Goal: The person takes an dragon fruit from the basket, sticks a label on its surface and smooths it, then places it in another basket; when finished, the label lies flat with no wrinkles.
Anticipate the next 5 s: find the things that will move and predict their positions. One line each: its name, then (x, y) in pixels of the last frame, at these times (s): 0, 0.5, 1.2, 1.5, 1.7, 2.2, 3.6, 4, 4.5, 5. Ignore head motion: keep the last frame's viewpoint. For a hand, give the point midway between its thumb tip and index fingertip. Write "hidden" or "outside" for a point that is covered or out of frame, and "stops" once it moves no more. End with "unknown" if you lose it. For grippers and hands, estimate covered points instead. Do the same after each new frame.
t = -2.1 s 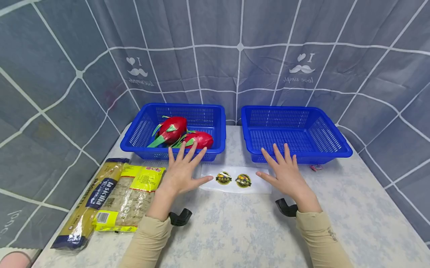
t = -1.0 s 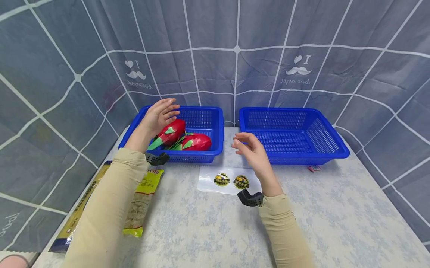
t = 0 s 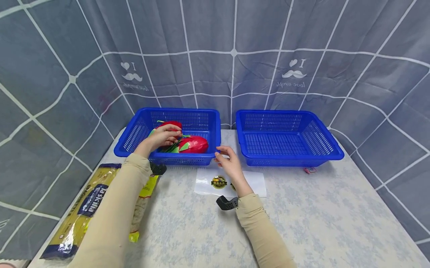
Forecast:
red dragon fruit with green leaves: (193, 145) (193, 145) (193, 145) (195, 146) (196, 145) (196, 131) (226, 206) stops
left hand: (177, 131) (181, 134) (185, 135) (186, 134) (186, 133) (184, 115) (219, 186) (217, 186) (216, 185) (210, 179)
right hand: (214, 151) (214, 151) (213, 151) (213, 151) (213, 151) (216, 149) (234, 200) (234, 197) (237, 196) (242, 179)

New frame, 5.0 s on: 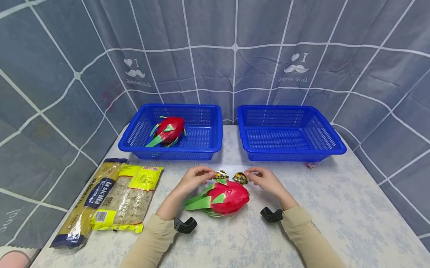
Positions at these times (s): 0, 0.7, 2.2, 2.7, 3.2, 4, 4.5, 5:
round black and gold label: (240, 178) (239, 177) (234, 190) stops
left hand: (211, 174) (210, 175) (228, 181) (228, 181) (227, 180) (228, 188) (228, 194) (227, 192)
right hand: (244, 174) (242, 175) (235, 186) (236, 189) (232, 191) stops

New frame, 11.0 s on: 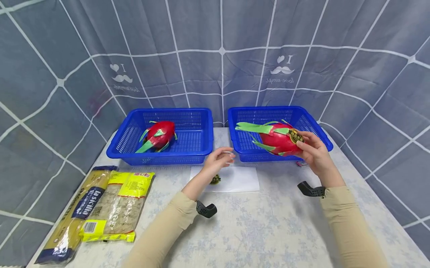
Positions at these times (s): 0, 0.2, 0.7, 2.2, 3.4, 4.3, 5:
red dragon fruit with green leaves: (160, 134) (160, 134) (160, 134) (160, 134) (160, 134) (165, 138) (193, 126)
round black and gold label: (296, 137) (289, 129) (274, 137) (281, 140) stops
left hand: (231, 153) (237, 151) (238, 150) (155, 105) (149, 121) (157, 122) (182, 109)
right hand: (296, 139) (287, 130) (273, 140) (214, 149) (208, 151) (207, 151) (221, 135)

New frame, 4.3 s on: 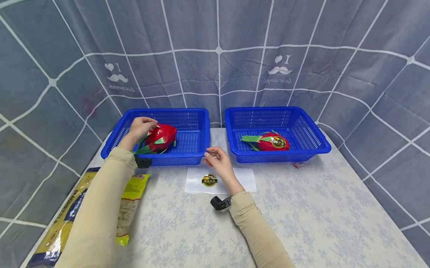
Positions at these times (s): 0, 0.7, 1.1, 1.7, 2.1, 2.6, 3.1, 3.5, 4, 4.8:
red dragon fruit with green leaves: (160, 138) (188, 127) (218, 181) (219, 205) (218, 203) (222, 206) stops
left hand: (153, 123) (177, 109) (213, 166) (218, 189) (217, 198) (215, 202) (206, 198) (198, 177) (200, 181) (200, 181)
right hand: (204, 152) (216, 136) (234, 175) (232, 200) (232, 196) (234, 198) (237, 199) (234, 177) (215, 173) (214, 176)

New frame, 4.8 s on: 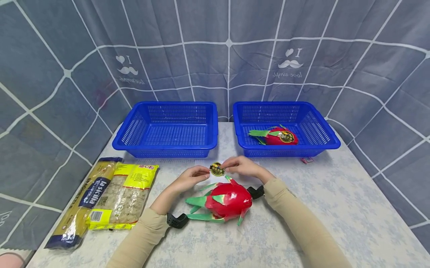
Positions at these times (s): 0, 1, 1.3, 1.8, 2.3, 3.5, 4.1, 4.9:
round black and gold label: (217, 169) (234, 199) stops
left hand: (207, 174) (221, 182) (224, 186) (226, 197) (229, 199) (225, 197) (229, 196) (226, 194)
right hand: (221, 170) (236, 193) (235, 194) (233, 198) (232, 200) (238, 201) (237, 197) (229, 194)

